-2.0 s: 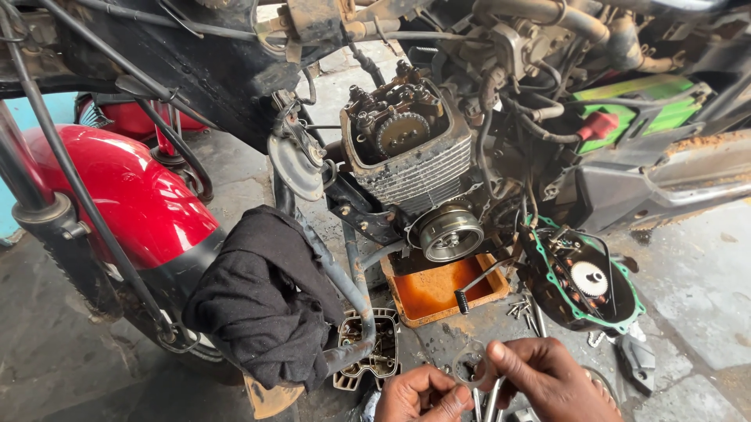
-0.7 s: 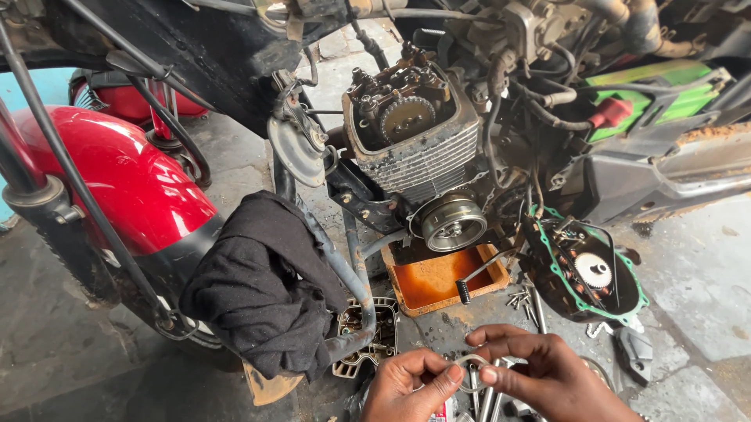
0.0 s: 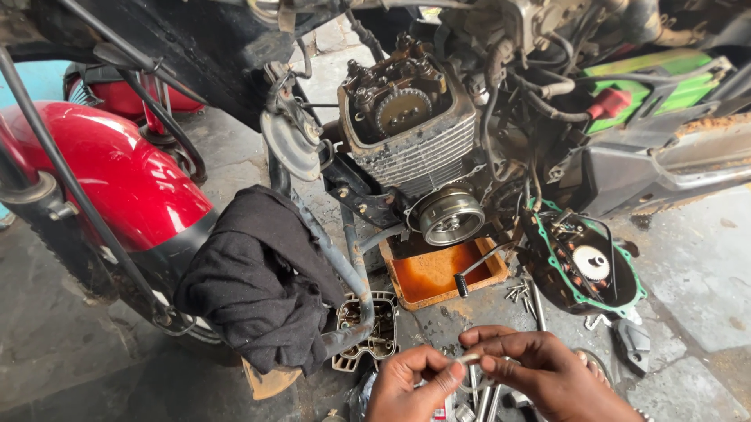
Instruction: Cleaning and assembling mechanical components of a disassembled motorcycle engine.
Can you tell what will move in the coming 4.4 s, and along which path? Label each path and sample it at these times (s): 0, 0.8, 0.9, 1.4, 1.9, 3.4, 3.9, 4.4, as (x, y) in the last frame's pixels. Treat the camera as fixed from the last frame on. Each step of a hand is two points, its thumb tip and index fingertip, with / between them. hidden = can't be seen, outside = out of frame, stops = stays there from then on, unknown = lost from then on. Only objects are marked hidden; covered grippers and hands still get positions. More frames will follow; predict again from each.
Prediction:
small grey gasket: (469, 359) (448, 328) (449, 328) (442, 343) hidden hidden (422, 347) (426, 358)
left hand: (462, 371)/(457, 385) (441, 340)/(442, 347) (440, 336)/(440, 342) (432, 352)/(431, 357) outside unknown
right hand: (485, 364)/(472, 362) (492, 374)/(479, 329) (481, 399)/(469, 370) outside (342, 305)/(320, 261) (411, 414)/(414, 398) unknown

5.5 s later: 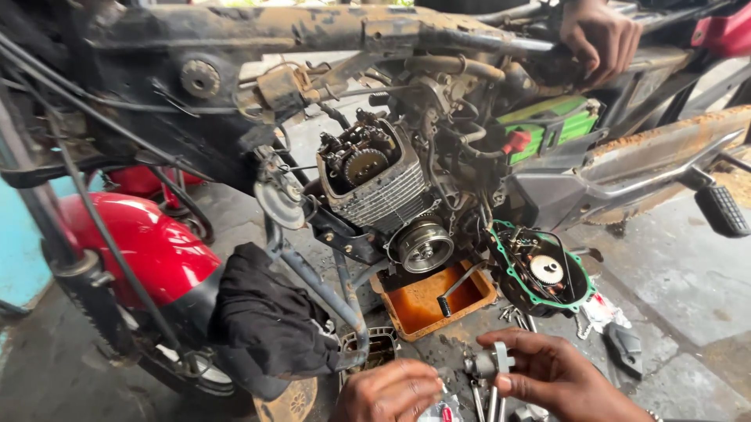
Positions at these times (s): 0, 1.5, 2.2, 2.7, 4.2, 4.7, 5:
small grey gasket: hidden (465, 388) (459, 387) (460, 390) (459, 377) (467, 363) (474, 360)
metal cam chain tensioner: (489, 363) (454, 391) (449, 394) (451, 397) (453, 385) (458, 367) (466, 364)
left hand: (432, 395)/(432, 383) (450, 406)/(442, 356) (448, 404)/(445, 365) (448, 403)/(442, 369) (443, 404)/(437, 352) (446, 397)/(429, 343) (454, 390)/(442, 341)
right hand: (497, 383)/(479, 344) (472, 409)/(452, 372) (475, 408)/(451, 376) (476, 403)/(451, 374) (475, 393)/(453, 364) (479, 379)/(458, 348) (488, 376)/(466, 343)

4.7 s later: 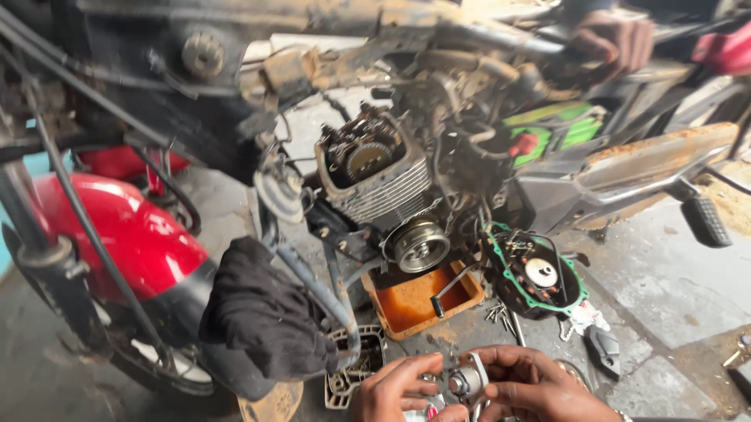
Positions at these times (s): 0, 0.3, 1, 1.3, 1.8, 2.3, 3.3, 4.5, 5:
metal cam chain tensioner: (468, 380) (476, 378) (471, 390) (467, 385) (480, 398) (483, 398) (501, 351) hidden hidden
left hand: (458, 413)/(437, 353) (467, 406)/(452, 352) (466, 402)/(438, 330) (447, 386)/(426, 326) (458, 396)/(433, 332) (463, 395)/(436, 333) (488, 256)/(485, 221) (395, 244)/(392, 230) unknown
right hand: (489, 393)/(465, 359) (500, 391)/(474, 354) (501, 410)/(484, 357) (485, 415)/(486, 353) (489, 416)/(479, 364) (496, 411)/(487, 367) (505, 377)/(510, 328) (427, 197)/(431, 174) (579, 229)/(582, 210)

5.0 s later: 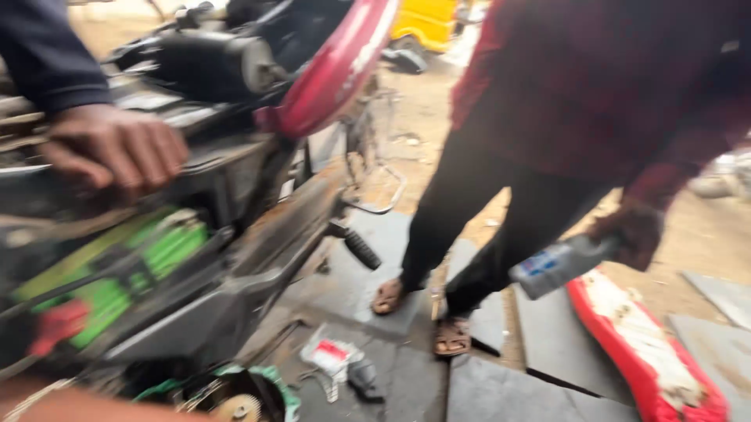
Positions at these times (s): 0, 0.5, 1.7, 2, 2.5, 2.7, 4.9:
right hand: (301, 286)/(295, 264) (255, 305)/(248, 288) (92, 419)/(61, 376) (83, 419)/(63, 368) (88, 420)/(64, 373) outside/(40, 381) unknown

